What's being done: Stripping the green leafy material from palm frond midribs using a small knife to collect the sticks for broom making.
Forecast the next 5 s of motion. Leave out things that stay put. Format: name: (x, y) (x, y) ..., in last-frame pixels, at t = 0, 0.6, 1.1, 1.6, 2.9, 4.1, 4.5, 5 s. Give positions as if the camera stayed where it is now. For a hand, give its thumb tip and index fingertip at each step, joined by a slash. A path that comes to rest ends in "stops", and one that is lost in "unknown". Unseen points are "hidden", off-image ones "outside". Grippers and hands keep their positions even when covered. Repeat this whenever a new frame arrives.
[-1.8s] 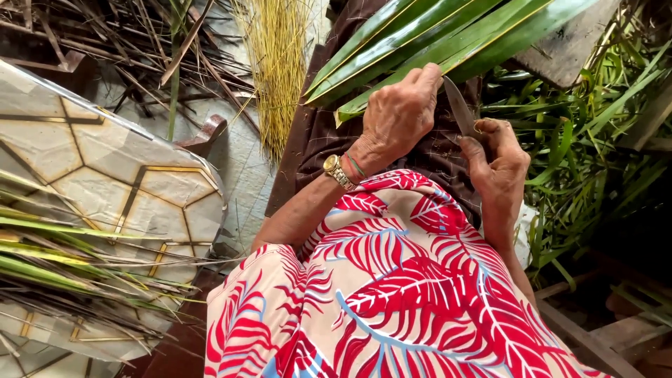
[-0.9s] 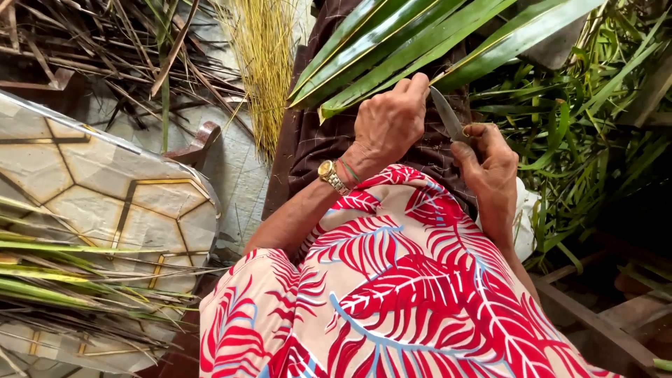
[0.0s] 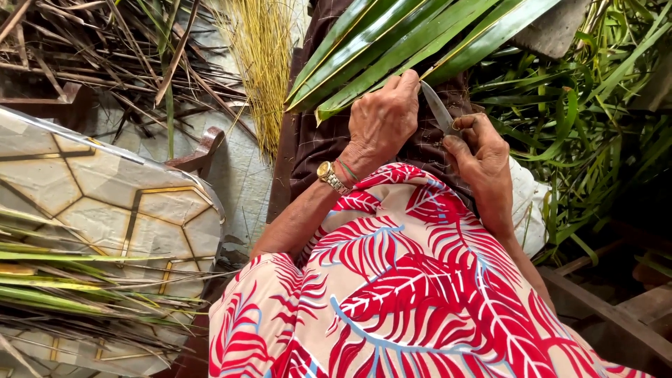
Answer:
small knife with purple handle: (446, 123) (447, 110) (588, 121) outside hidden (547, 130) (488, 120) (519, 131)
green palm leaflet with midrib: (494, 34) (515, 48) (553, 80) (516, 52) (588, 57) (553, 108) (572, 92) (571, 98)
left hand: (415, 89)/(413, 88) (426, 114)/(429, 111) (398, 118)/(388, 118) (431, 95)/(427, 96) (514, 104)/(513, 111) (464, 146)/(457, 158) (481, 129)/(477, 139) (466, 140)/(460, 150)
right hand: (448, 137)/(449, 129) (449, 128)/(451, 119) (602, 80)/(606, 83) outside (656, 129)/(667, 118) (584, 100)/(591, 89) (495, 132)/(496, 116) (547, 109)/(544, 102)

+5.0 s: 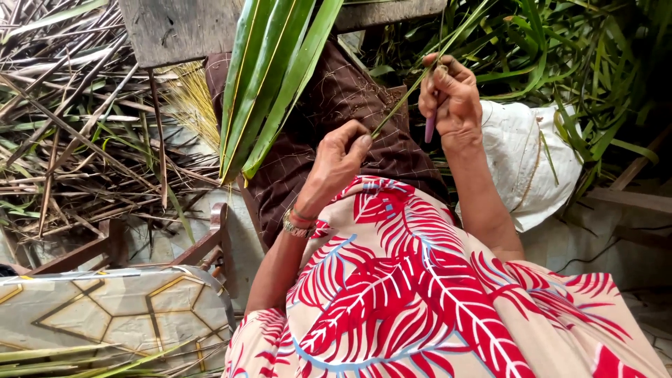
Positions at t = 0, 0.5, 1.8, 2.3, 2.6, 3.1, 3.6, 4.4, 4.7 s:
small knife with purple handle: (434, 97) (464, 79) outside stops
green palm leaflet with midrib: (441, 55) (420, 77) hidden hidden hidden hidden hidden hidden hidden
small bunch of green palm leaflets: (273, 68) (273, 68) (269, 22) (248, 19) (235, 7) outside (238, 18) stops
left hand: (368, 138)/(368, 149) (304, 170)/(302, 183) (251, 78)/(251, 74) (252, 84)/(249, 77) (251, 90)/(249, 81) (258, 85)/(257, 70) (419, 44)/outside (431, 15)/outside outside
right hand: (433, 71)/(431, 66) (476, 35)/(470, 30) (472, 65)/(468, 67) (443, 176)/(448, 177) (447, 185)/(453, 183) (459, 184)/(469, 190) (446, 176)/(444, 191) (448, 164)/(444, 185) (437, 165)/(442, 187)

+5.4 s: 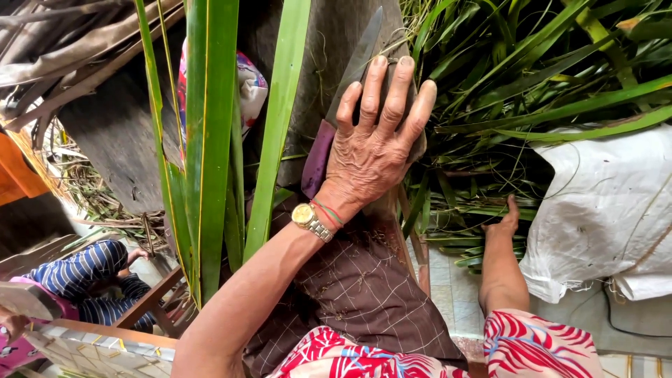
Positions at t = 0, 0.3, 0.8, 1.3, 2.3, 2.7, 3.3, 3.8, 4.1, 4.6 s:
large bundle of green palm leaves: (483, 215) (486, 216) (501, 219) (530, 240) (545, 241) (546, 254) (543, 273) (466, 316) (404, 304) (254, 281)
left hand: (410, 119)/(431, 84) (409, 121)/(431, 87) (427, 134)/(441, 97) (430, 150)/(418, 130) (501, 310)/(499, 259) (507, 303)/(480, 262) (482, 304)/(531, 227) (525, 328)/(569, 300) (495, 302)/(528, 272) (348, 297)/(351, 263)
right hand: (510, 192)/(511, 212) (507, 195)/(511, 208) (528, 217)/(537, 229) (574, 259)/(585, 256) (575, 264)/(558, 249) (582, 259)/(574, 246) (580, 302)/(564, 283) outside outside outside

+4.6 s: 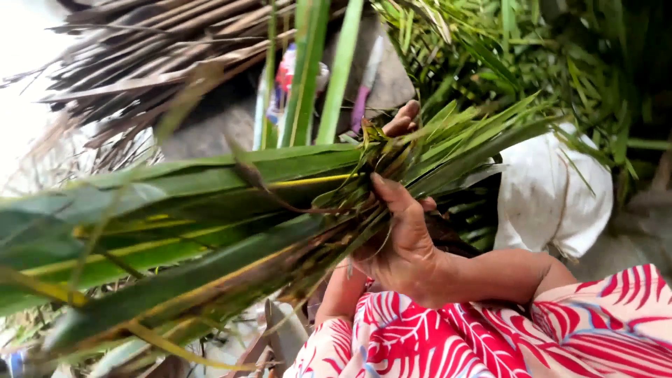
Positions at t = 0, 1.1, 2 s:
large bundle of green palm leaves: (326, 194) (263, 253) (213, 349)
left hand: (399, 170)/(397, 142) (253, 239)/(251, 218) (142, 336)/(142, 321)
right hand: (372, 177)/(341, 177) (337, 272)/(311, 222) (236, 367)/(232, 343)

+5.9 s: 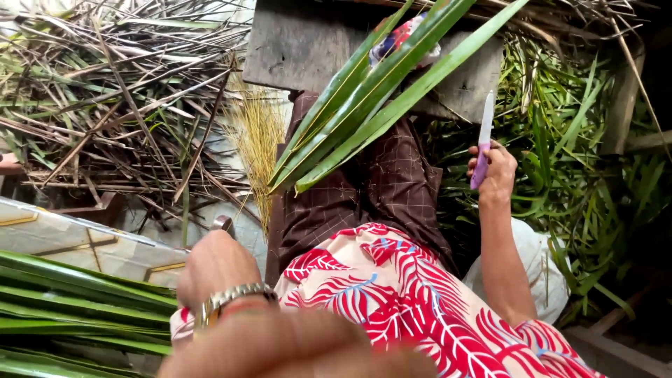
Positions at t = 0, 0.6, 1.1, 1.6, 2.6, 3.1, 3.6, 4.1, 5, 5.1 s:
small knife with purple handle: (484, 142) (486, 169) (492, 174) (461, 168) (360, 166) (357, 139) (513, 71) (510, 94) (503, 152) (510, 159)
small bunch of green palm leaflets: (378, 94) (389, 76) (398, 69) (389, 82) (367, 99) stops
green palm leaflet with midrib: hidden hidden hidden hidden (414, 75) (414, 82) (457, 80) (382, 92) (533, 109) (551, 119)
right hand: (485, 150)/(484, 142) (483, 170)/(486, 167) (473, 171)/(474, 165) (453, 173)/(455, 163) (388, 172)/(390, 159) (385, 145)/(388, 133) (518, 83)/(527, 77) outside (451, 158)/(446, 163) (462, 158)/(459, 167)

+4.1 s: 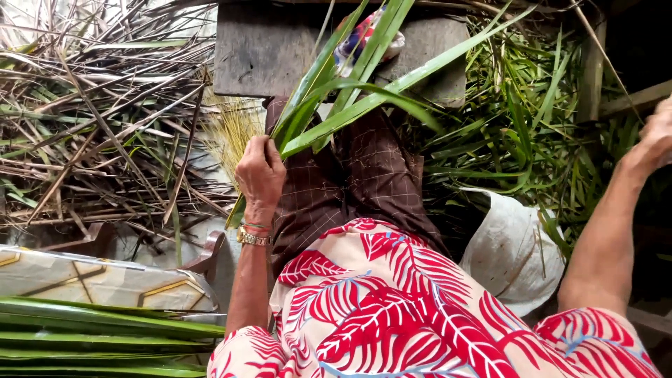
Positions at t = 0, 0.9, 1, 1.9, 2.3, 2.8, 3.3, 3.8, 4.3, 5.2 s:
small knife with purple handle: (471, 73) (453, 121) (461, 128) (476, 154) (482, 164) (471, 165) (425, 184) (420, 192) (421, 189) (441, 159)
green palm leaflet with midrib: (352, 86) (495, 84) (513, 92) (419, 75) (448, 116) (484, 139) (471, 135) (462, 136) (458, 128) (454, 131)
left hand: (270, 142)/(271, 141) (414, 156)/(414, 158) (426, 151)/(426, 154) (397, 121)/(401, 111) (415, 152)/(415, 149) (422, 181)/(423, 181) (420, 174)/(424, 182) (421, 175)/(423, 183) (420, 171)/(423, 179) (402, 197)/(403, 203)
right hand: (660, 104)/(662, 112) (426, 143)/(422, 148) (437, 142)/(436, 151) (540, 147)/(536, 153) (477, 171)/(501, 152) (471, 153)/(466, 142) (426, 194)/(426, 173) (423, 197)/(426, 178) (423, 189)/(425, 172) (441, 158)/(437, 146)

